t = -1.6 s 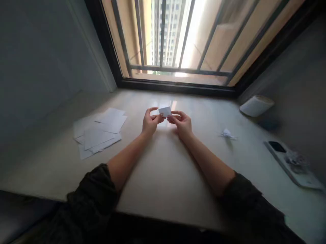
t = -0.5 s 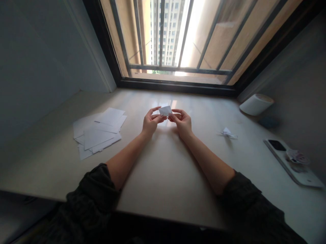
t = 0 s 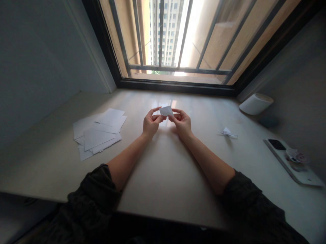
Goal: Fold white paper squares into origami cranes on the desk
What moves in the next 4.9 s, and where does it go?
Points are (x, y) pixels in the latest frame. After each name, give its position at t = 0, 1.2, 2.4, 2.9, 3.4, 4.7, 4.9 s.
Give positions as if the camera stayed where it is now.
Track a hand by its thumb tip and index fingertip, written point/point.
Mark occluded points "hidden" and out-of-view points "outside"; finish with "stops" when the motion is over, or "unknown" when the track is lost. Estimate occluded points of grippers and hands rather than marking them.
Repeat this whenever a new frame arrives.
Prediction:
partly folded white paper square: (166, 111) (171, 117) (169, 112) stops
left hand: (165, 115)/(161, 108) (170, 120)/(170, 114) (164, 114)/(163, 111) (164, 113)/(163, 110) (164, 114)/(163, 110) (167, 116)/(165, 110) (167, 116)/(165, 110)

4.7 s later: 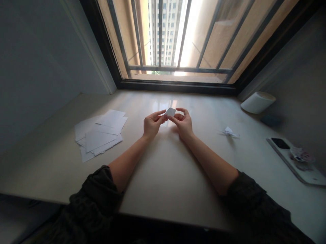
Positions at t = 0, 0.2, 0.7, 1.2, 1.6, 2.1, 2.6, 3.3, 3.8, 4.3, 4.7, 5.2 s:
partly folded white paper square: (171, 113) (171, 113) (171, 113) (173, 115) (173, 116) (170, 118) (166, 113) (166, 113) (164, 113) (164, 113) (165, 115) (166, 115)
left hand: (168, 116)/(166, 111) (168, 116)/(166, 110) (168, 117)/(167, 112) (172, 119)/(171, 113) (172, 120)/(171, 114) (167, 115)/(169, 116) (163, 113)/(163, 115) (164, 113)/(163, 108) (161, 112)/(159, 109) (167, 114)/(163, 107) stops
right hand: (169, 116)/(176, 110) (170, 116)/(176, 112) (173, 113)/(175, 110) (172, 114)/(171, 117) (175, 111)/(172, 117) (170, 116)/(172, 107) (169, 117)/(170, 111) (171, 115)/(170, 112) (165, 121)/(165, 116) (167, 117)/(167, 118) (168, 118)/(169, 118) (172, 115)/(170, 115)

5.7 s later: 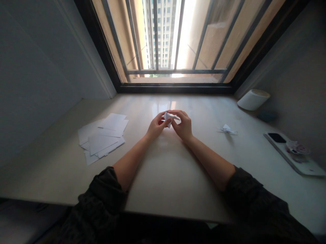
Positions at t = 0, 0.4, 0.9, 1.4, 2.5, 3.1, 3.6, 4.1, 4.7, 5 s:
left hand: (172, 120)/(171, 114) (170, 118)/(168, 112) (167, 117)/(166, 112) (162, 116)/(162, 109) (165, 116)/(165, 112) (163, 115)/(164, 113) (162, 115)/(164, 114) (164, 119)/(164, 114) (166, 119)/(167, 112) (168, 119)/(168, 112)

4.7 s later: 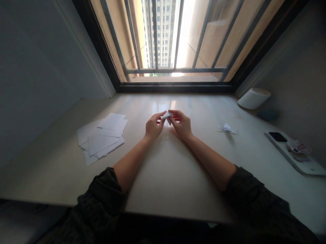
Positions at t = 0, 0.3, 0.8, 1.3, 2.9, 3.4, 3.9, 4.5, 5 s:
left hand: (166, 118)/(167, 112) (168, 119)/(168, 112) (166, 117)/(167, 112) (164, 115)/(164, 106) (164, 117)/(164, 111) (164, 119)/(163, 108) (165, 117)/(164, 109) (164, 117)/(165, 112) (166, 117)/(166, 111)
right hand: (169, 117)/(169, 112) (170, 116)/(170, 112) (169, 117)/(169, 113) (169, 116)/(169, 113) (169, 120)/(164, 116) (170, 122)/(163, 115) (168, 119)/(166, 114) (168, 118)/(167, 114) (170, 115)/(169, 114)

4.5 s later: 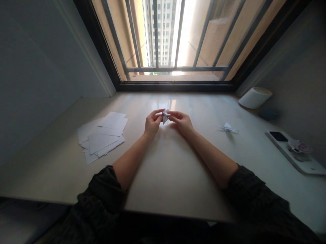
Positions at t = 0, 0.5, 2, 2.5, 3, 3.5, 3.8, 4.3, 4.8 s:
left hand: (165, 116)/(165, 110) (166, 116)/(166, 110) (166, 115)/(164, 110) (166, 114)/(166, 114) (162, 111)/(163, 113) (162, 111)/(162, 112) (162, 111)/(162, 110) (158, 109)/(160, 111) (154, 107)/(158, 108)
right hand: (168, 117)/(167, 113) (171, 114)/(169, 113) (170, 114)/(170, 113) (168, 115)/(167, 112) (167, 116)/(166, 119) (165, 119)/(166, 123) stops

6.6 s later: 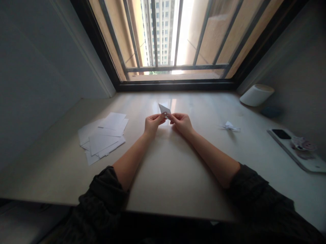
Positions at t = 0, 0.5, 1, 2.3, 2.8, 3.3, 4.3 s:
left hand: (166, 113)/(166, 116) (168, 114)/(168, 115) (164, 111)/(165, 113) (161, 109)/(162, 110) (159, 108)/(160, 110) (155, 107)/(157, 109) (159, 109)/(162, 113)

